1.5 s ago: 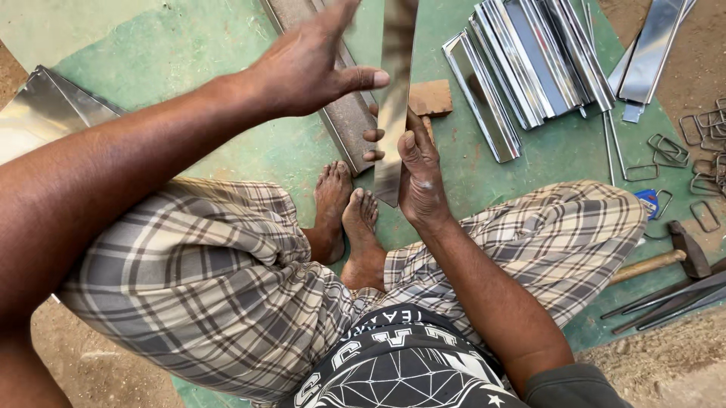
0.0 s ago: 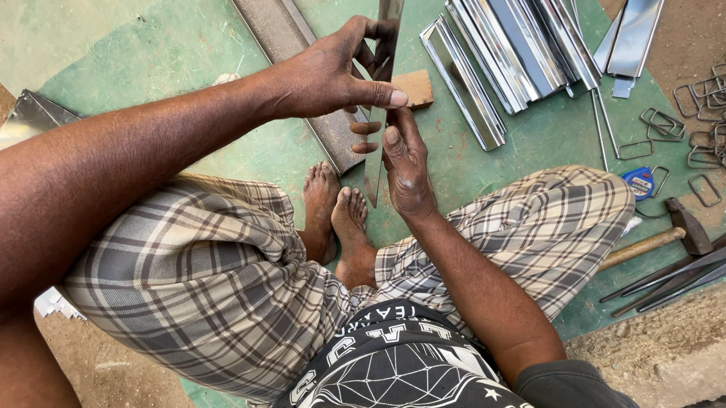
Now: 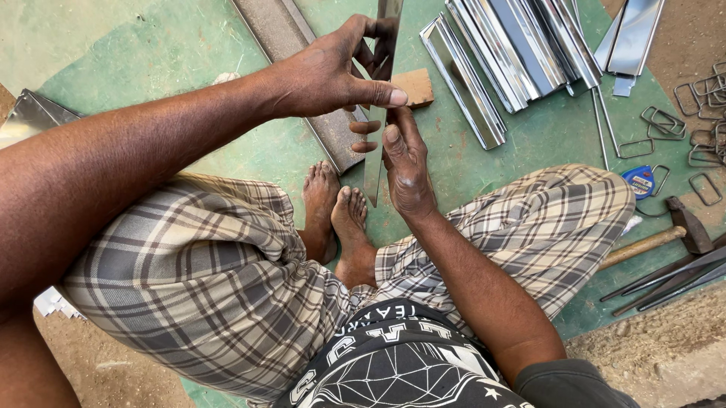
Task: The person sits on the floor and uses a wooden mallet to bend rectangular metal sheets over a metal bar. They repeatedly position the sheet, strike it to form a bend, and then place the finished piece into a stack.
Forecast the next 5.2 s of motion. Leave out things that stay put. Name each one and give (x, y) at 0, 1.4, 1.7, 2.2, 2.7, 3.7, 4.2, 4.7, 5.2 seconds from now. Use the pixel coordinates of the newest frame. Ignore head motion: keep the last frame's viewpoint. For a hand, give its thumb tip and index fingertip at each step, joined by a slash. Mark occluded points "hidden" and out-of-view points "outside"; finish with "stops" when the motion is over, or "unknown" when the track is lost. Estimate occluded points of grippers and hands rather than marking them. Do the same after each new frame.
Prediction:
shiny rectangular metal sheet: (383, 79) (377, 86) (376, 78) (379, 79) (401, 80) (420, 81) (414, 81) (397, 81) (391, 78)
shiny rectangular metal sheet: hidden hidden hidden hidden hidden hidden (439, 70) (419, 74) (411, 78)
left hand: (395, 105)/(377, 30) (391, 109)/(365, 61) (387, 99)/(363, 46) (381, 107)/(380, 56) (395, 130)/(362, 53) (397, 166)/(404, 60) (375, 158)/(389, 59) (364, 150)/(374, 74) (357, 145)/(374, 78)
right hand: (395, 127)/(377, 93) (400, 126)/(361, 124) (390, 130)/(370, 100) (388, 132)/(362, 128) (410, 117)/(389, 96) (429, 106)/(410, 86) (412, 108)/(406, 82) (395, 107)/(390, 85) (387, 108)/(384, 89)

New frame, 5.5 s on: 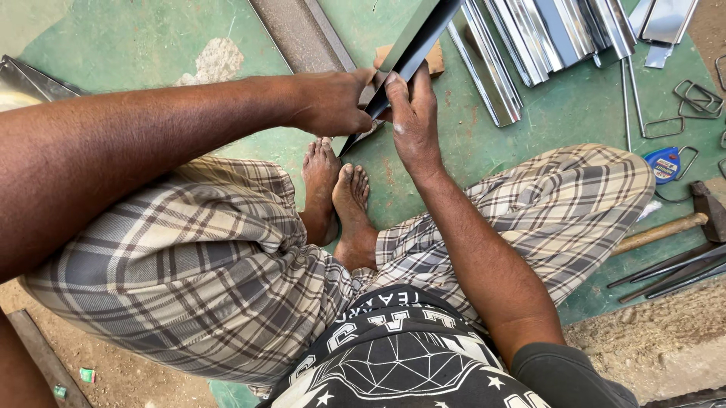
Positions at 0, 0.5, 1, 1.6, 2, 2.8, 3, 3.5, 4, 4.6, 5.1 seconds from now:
shiny rectangular metal sheet: (403, 48) (380, 41) (347, 36) (329, 30) (394, 94) (328, 84) (324, 75) (306, 80) (309, 80) (277, 104) (308, 90)
shiny rectangular metal sheet: (424, 45) (392, 47) (392, 49) (399, 79) (409, 92) (354, 73) hidden hidden hidden (323, 72) hidden
left hand: (366, 125)/(365, 68) (362, 87)/(369, 47) (334, 63)/(341, 31) (311, 82)/(309, 41) (368, 131)/(379, 104) (315, 81)/(314, 68) (331, 87)/(303, 65) (297, 73)/(285, 57) (299, 73)/(281, 60) (250, 91)/(237, 79) (290, 77)/(274, 63)
right hand: (394, 77)/(393, 58) (361, 109)/(396, 48) (394, 103)/(385, 60) (384, 118)/(381, 101) (388, 134)/(386, 121) (359, 127)/(375, 89) (340, 131)/(347, 91) (338, 132)/(342, 91) (344, 131)/(349, 111) (358, 114)/(359, 99) (346, 136)/(346, 117)

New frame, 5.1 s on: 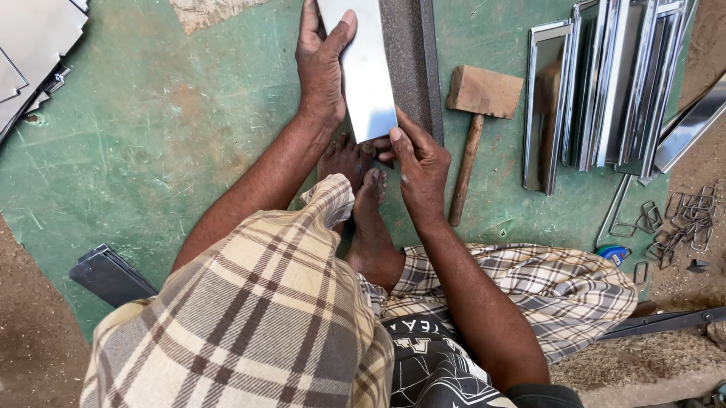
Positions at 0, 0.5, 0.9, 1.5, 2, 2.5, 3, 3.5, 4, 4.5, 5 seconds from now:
wooden mallet: (482, 104) (482, 104) (482, 104) (483, 94) (434, 102) (421, 93) (533, 80) (439, 97) (474, 72) (471, 61) (466, 52)
shiny rectangular metal sheet: (363, 54) (377, 58) (364, 56) (355, 50) (360, 51) (358, 44) (357, 41) (356, 34) (368, 47) (368, 65) (368, 62)
left hand: (348, 27)/outside (372, 47)/(342, 14) (372, 54)/(329, 16) (360, 47)/(316, 12) (360, 47)/(319, 13) (361, 48)/(317, 11) (360, 47)/(319, 9) (360, 43)/(322, 3) (373, 35)/outside (386, 101)/(343, 55) (383, 93)/(338, 47)
right hand: (393, 134)/(396, 109) (399, 128)/(405, 105) (387, 122)/(392, 97) (458, 181)/(464, 185) (441, 196)/(427, 210) (457, 198)/(448, 202) (478, 184)/(452, 198) (453, 179)/(439, 207) (468, 164)/(471, 184) (466, 154)/(468, 175) (466, 148)/(474, 168)

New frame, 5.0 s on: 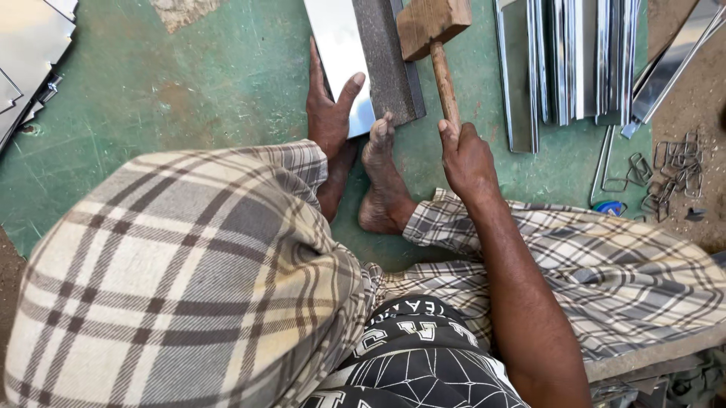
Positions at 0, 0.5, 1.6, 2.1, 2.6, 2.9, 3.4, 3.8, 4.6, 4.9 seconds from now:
wooden mallet: (434, 34) (450, 9) (392, 5) outside outside outside (481, 66) (432, 44) outside outside
shiny rectangular metal sheet: (343, 51) (342, 57) (343, 67) (340, 56) (341, 53) (341, 54) (338, 56) stops
left hand: (360, 78)/(312, 41) outside outside/(320, 2) outside outside outside outside outside stops
right hand: (446, 124)/(456, 145) (458, 101)/(444, 132) (418, 73)/(412, 109) (426, 60)/(423, 73) (441, 74)/(434, 93) (450, 122)/(440, 141) (459, 168)/(447, 182) (441, 144)/(432, 166) (439, 60)/(419, 92) (433, 58)/(413, 91)

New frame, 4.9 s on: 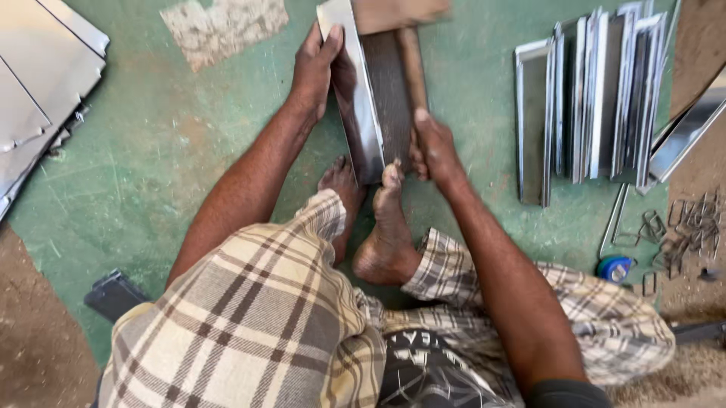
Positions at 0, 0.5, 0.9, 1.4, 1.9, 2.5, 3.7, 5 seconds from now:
wooden mallet: (404, 23) (566, 87) (424, 98) (462, 97) (492, 106) (527, 127) (482, 91) (440, 60)
shiny rectangular metal sheet: (353, 91) (355, 97) (351, 86) (353, 90) (345, 77) (345, 82) (344, 95) (346, 85)
left hand: (340, 22)/(344, 3) (338, 25)/(343, 16) (335, 24)/(340, 12) (361, 103)/(337, 78) (340, 70)/(314, 42) (339, 77)/(314, 48) (337, 89)/(316, 62) (340, 88)/(316, 62)
right hand: (450, 104)/(429, 132) (473, 165)/(446, 188) (452, 180)/(435, 206) (461, 175)/(441, 200) (471, 198)/(447, 211) (474, 206)/(444, 225) (460, 130)/(429, 152) (426, 95)/(428, 83)

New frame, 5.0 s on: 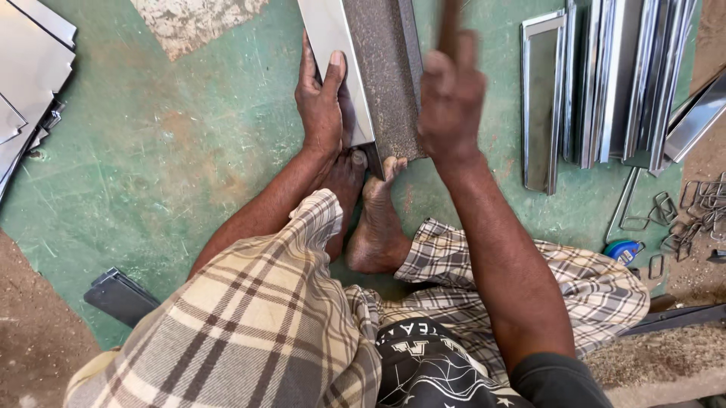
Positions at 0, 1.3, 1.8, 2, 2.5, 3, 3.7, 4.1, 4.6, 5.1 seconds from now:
wooden mallet: (450, 20) (515, 119) (472, 94) (486, 83) stops
shiny rectangular metal sheet: (343, 57) (342, 89) (346, 89) (342, 82) (470, 74) (546, 85) (550, 95) stops
left hand: (336, 60)/(308, 31) (324, 58)/(300, 30) (329, 60)/(312, 37) (334, 69)/(326, 54) (429, 152)/(439, 97) (415, 150)/(424, 114) (395, 129)/(402, 94) (287, 154)/(281, 125) (239, 221)/(229, 197) (235, 239)/(223, 214)
right hand: (433, 65)/(434, 51) (464, 218)/(440, 229) (461, 169)/(448, 194) (443, 161)/(465, 147) (472, 143)/(495, 105) (535, 162)/(554, 127) (506, 155)/(560, 124) (420, 201)/(437, 154) (394, 201)/(408, 197) (393, 197)/(405, 183)

